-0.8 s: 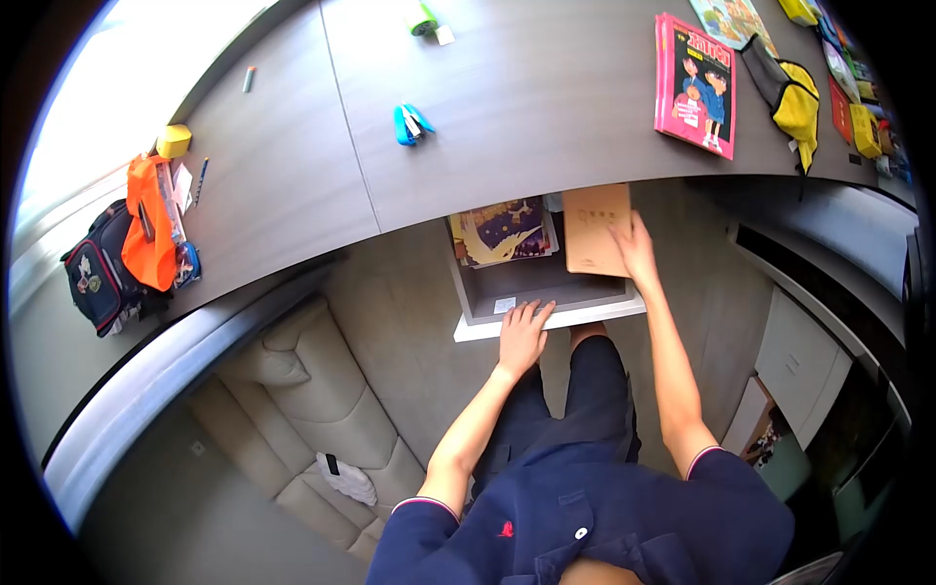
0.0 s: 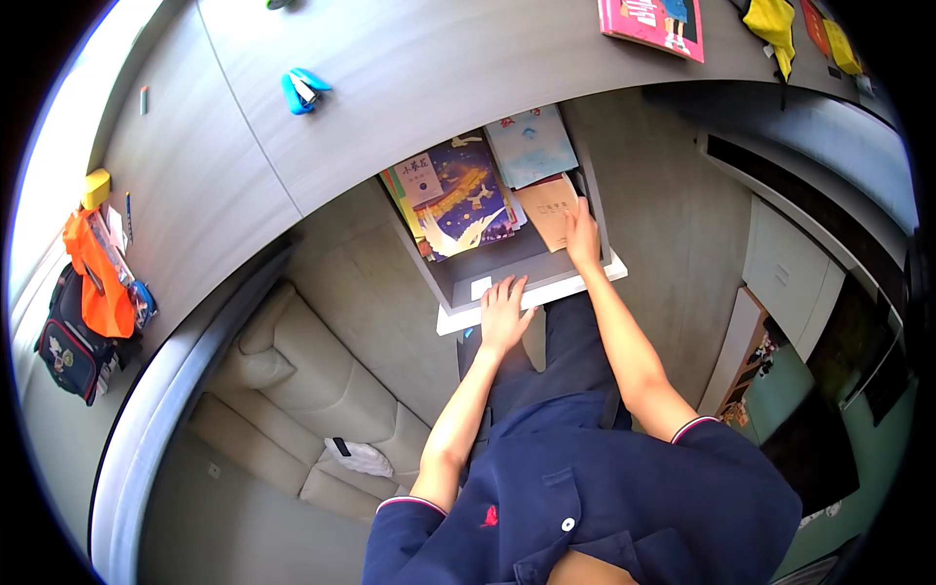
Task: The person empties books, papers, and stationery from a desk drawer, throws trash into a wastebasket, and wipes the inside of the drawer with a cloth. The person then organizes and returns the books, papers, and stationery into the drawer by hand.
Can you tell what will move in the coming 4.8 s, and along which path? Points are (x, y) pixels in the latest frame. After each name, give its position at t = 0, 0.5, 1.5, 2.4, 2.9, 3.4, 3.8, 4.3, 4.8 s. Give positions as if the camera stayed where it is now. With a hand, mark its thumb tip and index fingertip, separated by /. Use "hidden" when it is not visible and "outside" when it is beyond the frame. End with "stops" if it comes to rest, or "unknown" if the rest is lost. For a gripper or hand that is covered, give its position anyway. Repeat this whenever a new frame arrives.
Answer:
stack of pink comic books: (652, 20) (652, 20) (583, 192) (534, 197) stops
blue stapler: (304, 91) (304, 91) (304, 91) (304, 91) (304, 91) (335, 77) (464, 232) (424, 202) (430, 201)
green and white glue bottle: (278, 3) (278, 3) (278, 3) (278, 3) (278, 3) (278, 3) (278, 3) (278, 3) outside
gray desk drawer with white front: (505, 234) (511, 221) (511, 221) (511, 221) (505, 230) (502, 202) (501, 194) stops
left hand: (533, 308)/(523, 278) (551, 224)/(545, 200) (589, 211)/(566, 178) (531, 246)/(507, 246) (384, 278)/(394, 286) (343, 95)/(310, 86) (457, 250)/(449, 223) (321, 203)/(317, 196) outside
right hand: (563, 213)/(573, 200) (555, 233)/(588, 206) (589, 210)/(620, 181) (584, 262)/(613, 238) (582, 245)/(577, 251) (574, 226)/(571, 236) (461, 229)/(457, 212) (430, 196)/(435, 189) (449, 184)/(458, 188)

